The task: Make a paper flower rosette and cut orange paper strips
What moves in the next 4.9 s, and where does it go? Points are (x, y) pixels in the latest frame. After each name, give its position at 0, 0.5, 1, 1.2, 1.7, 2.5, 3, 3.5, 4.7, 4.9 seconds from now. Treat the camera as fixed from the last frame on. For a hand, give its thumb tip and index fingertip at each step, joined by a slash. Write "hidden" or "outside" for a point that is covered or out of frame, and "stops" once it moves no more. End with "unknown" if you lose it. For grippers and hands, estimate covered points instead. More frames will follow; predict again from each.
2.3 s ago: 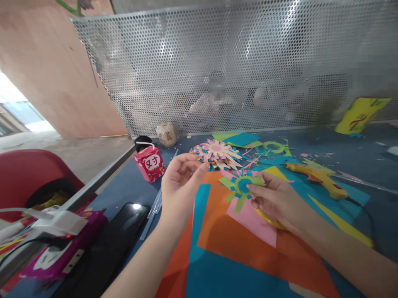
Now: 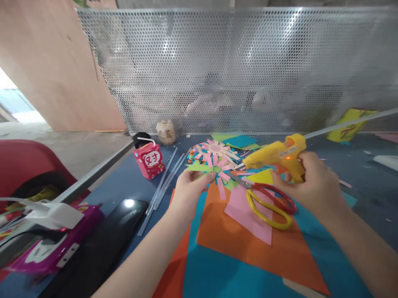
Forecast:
green, blue and pink paper rosette: (217, 171) (218, 171) (217, 171) (217, 171) (216, 172) (213, 170) (213, 171) (211, 169) (221, 174) (229, 180)
yellow hot glue gun: (281, 155) (265, 165) (262, 167) (262, 167) (264, 167) (263, 170) (262, 171) (264, 171) (307, 171) (315, 177)
left hand: (218, 171)/(211, 169) (218, 172)/(211, 170) (218, 173)/(211, 171) (218, 174)/(211, 172) (217, 174)/(212, 173) (215, 172)/(210, 171) (217, 172)/(211, 171) (214, 170)/(207, 171) (224, 177)/(214, 177) (231, 183)/(220, 183)
right hand: (275, 171)/(291, 163) (261, 180)/(278, 179) (262, 181)/(275, 180) (262, 181)/(273, 180) (267, 178)/(275, 181) (267, 181)/(272, 180) (266, 181)/(269, 179) (268, 182)/(267, 174) (287, 161)/(297, 154) (264, 169)/(270, 151)

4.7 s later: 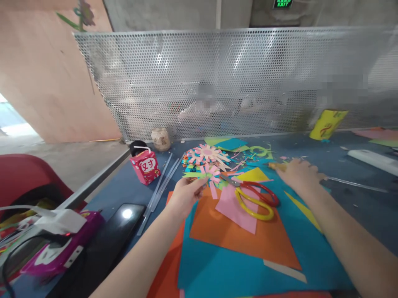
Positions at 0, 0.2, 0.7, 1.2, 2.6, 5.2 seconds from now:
green, blue and pink paper rosette: (210, 175) (217, 180) (230, 191) hidden (240, 193) (242, 198)
left hand: (212, 177)/(205, 178) (219, 182)/(210, 184) (226, 182)/(225, 194) (218, 191)/(217, 189) (229, 197)/(227, 170) (231, 207)/(240, 176)
right hand: (271, 160)/(280, 154) (251, 169)/(255, 153) (238, 188)/(235, 188) unknown

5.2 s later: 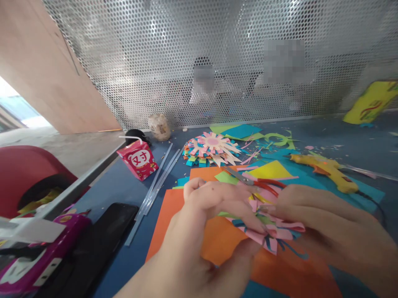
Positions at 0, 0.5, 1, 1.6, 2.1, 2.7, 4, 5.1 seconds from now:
green, blue and pink paper rosette: (267, 225) (269, 225) (258, 204) (249, 207) (246, 208) (246, 206) (249, 210) (247, 209)
left hand: (247, 236)/(275, 200) (244, 236)/(271, 199) (229, 197)/(222, 165) (234, 188)/(225, 162) (233, 191)/(224, 168) (235, 190)/(224, 171) (234, 212)/(233, 191) (231, 208)/(230, 189)
right hand: (291, 227)/(272, 214) (292, 227)/(271, 214) (265, 205)/(271, 213) (258, 205)/(269, 218) (255, 205)/(266, 219) (255, 204)/(261, 215) (294, 234)/(260, 220) (284, 224)/(260, 217)

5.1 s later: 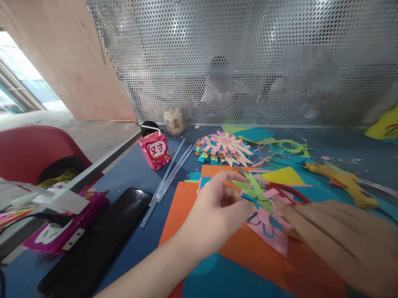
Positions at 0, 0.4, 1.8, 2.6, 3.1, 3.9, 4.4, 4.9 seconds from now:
green, blue and pink paper rosette: (265, 207) (263, 196) (259, 200) (257, 202) (256, 201) (265, 193) (263, 200) (262, 200)
left hand: (250, 204)/(248, 185) (237, 183)/(235, 169) (246, 183)/(244, 178) (246, 182)/(235, 171) (237, 173)/(231, 165) (252, 187)/(242, 173) (252, 195)/(236, 171) (253, 193)/(237, 172)
right hand: (303, 225)/(277, 216) (272, 200)/(275, 204) (266, 199)/(269, 204) (265, 204)/(268, 211) (264, 201)/(274, 213) (288, 204)/(280, 196) (299, 220)/(277, 205) (299, 218)/(275, 203)

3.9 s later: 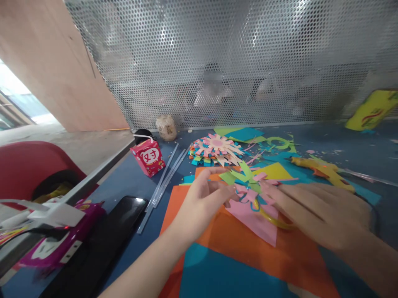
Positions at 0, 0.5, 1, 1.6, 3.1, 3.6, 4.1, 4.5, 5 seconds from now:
green, blue and pink paper rosette: (250, 190) (249, 196) (249, 196) (248, 196) (247, 194) (247, 201) stops
left hand: (237, 185)/(229, 173) (237, 193)/(225, 172) (239, 190)/(225, 172) (238, 193)/(225, 172) (231, 182)/(223, 168) (230, 177)/(226, 164) (233, 183)/(226, 169) stops
right hand: (272, 198)/(264, 191) (282, 211)/(262, 200) (281, 209)/(260, 198) (282, 210)/(260, 200) (254, 194)/(260, 201) (253, 200)/(265, 206) stops

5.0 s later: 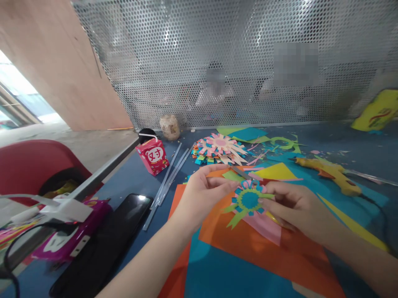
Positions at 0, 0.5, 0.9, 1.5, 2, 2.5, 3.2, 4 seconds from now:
green, blue and pink paper rosette: (249, 199) (249, 198) (250, 195) (248, 219) (250, 196) (254, 169) (264, 163) (261, 170)
left hand: (239, 182)/(229, 168) (235, 177)/(229, 168) (234, 173)/(228, 168) (247, 198)/(254, 176) (239, 182)/(230, 161) (183, 164)/(181, 139) (228, 191)/(234, 186) (230, 196)/(226, 185)
right hand: (256, 199)/(268, 207) (256, 198)/(265, 206) (257, 194)/(269, 205) (252, 217)/(262, 220) (255, 195)/(268, 206) (265, 175)/(268, 182) (274, 165)/(282, 174) (271, 170)/(280, 181)

